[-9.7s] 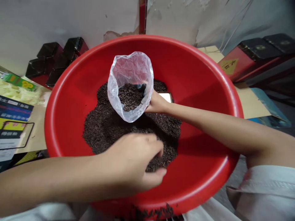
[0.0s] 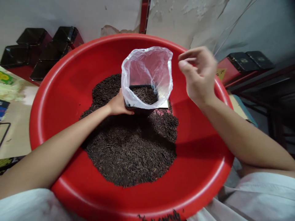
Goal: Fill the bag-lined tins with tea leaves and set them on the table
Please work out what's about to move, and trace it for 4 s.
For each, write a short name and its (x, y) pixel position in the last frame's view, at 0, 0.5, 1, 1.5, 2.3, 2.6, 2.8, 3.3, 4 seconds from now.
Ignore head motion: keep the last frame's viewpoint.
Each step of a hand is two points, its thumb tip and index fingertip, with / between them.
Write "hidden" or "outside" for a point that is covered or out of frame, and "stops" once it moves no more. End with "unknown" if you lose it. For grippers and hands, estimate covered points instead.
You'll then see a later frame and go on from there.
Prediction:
red rectangular tea tin: hidden (137, 101) (138, 100) (140, 106) (143, 106) (140, 108) (143, 107) (145, 108) (142, 104)
clear plastic liner bag: hidden (138, 79) (141, 85) (137, 94) (142, 91) (143, 100) (138, 101) (140, 99) (137, 97)
right hand: (176, 67)/(175, 64) (150, 98)/(148, 91) (145, 102)/(145, 91) (140, 110)/(139, 97) (138, 94)/(139, 94) (138, 104)/(143, 108) (140, 113)/(142, 111) (141, 97)/(142, 98) (136, 112)/(133, 92)

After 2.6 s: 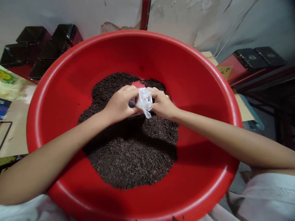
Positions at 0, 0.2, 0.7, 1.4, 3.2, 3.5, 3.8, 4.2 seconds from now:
red rectangular tea tin: (140, 107) (143, 107) (145, 108) (142, 103) (143, 104) (142, 103) (142, 102) (139, 101)
clear plastic liner bag: (143, 100) (138, 100) (140, 98) (137, 96) (143, 97) (140, 98) (144, 99) (142, 97)
black tin lid with gold emblem: (160, 102) (160, 102) (160, 102) (160, 102) hidden (168, 111) (176, 93) (182, 91)
left hand: (143, 106)/(139, 100) (142, 103)/(137, 90) (147, 107)/(142, 84) (138, 111)/(139, 91) (141, 102)/(143, 95) (142, 94)/(144, 92) (143, 106)/(151, 88) (145, 114)/(158, 92)
right hand: (138, 104)/(143, 108) (139, 114)/(142, 111) (141, 96)/(142, 97) (136, 112)/(133, 91) unknown

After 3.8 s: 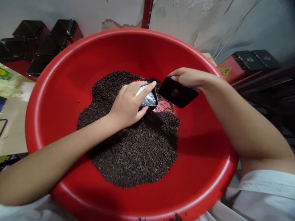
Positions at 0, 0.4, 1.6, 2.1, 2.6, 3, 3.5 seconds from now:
red rectangular tea tin: (145, 101) (141, 100) (141, 108) (142, 108) (140, 111) (141, 110) (142, 114)
black tin lid with gold emblem: (178, 92) (185, 90) (140, 93) (142, 94) (140, 95) (140, 95) (141, 102)
left hand: (146, 105)/(155, 86) (147, 112)/(161, 91) (133, 115)/(137, 81) (131, 113)/(136, 81) (130, 114)/(131, 82) (140, 93)/(132, 90) (131, 83)/(128, 94)
right hand: (171, 83)/(167, 86) (180, 73)/(173, 75) (148, 115)/(144, 77) (149, 115)/(143, 80) (147, 116)/(142, 80) (145, 90)/(144, 91) (145, 88)/(148, 93)

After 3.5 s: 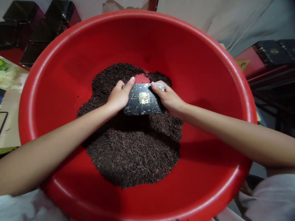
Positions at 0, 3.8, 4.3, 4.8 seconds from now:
red rectangular tea tin: (144, 112) (256, 83) (287, 87) (265, 90)
black tin lid with gold emblem: (144, 99) (293, 73) outside outside
left hand: (133, 77)/(130, 89) outside outside (201, 88)/(195, 71)

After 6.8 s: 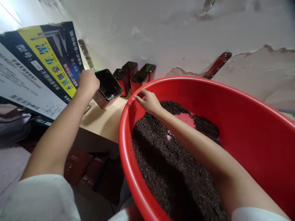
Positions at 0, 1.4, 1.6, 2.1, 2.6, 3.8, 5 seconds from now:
red rectangular tea tin: (104, 94) (195, 131) (189, 134) (193, 143) (184, 131) (183, 132) (192, 132)
black square tin lid: (108, 84) (205, 121) (196, 123) (261, 136) (166, 111) (167, 117) (167, 117)
clear plastic liner bag: hidden hidden hidden hidden (183, 132) hidden (192, 142)
left hand: (95, 80)/(93, 77) (199, 133)/(206, 128) (194, 130)/(196, 127) (226, 130)/(219, 127) (163, 109)/(163, 108) (196, 145)/(194, 144) (181, 136)/(178, 137)
right hand: (135, 96)/(136, 97) (202, 138)/(196, 131) (199, 140)/(192, 132) (201, 139)/(194, 133) (203, 142)/(193, 128) (205, 140)/(197, 129) (213, 137)/(207, 129)

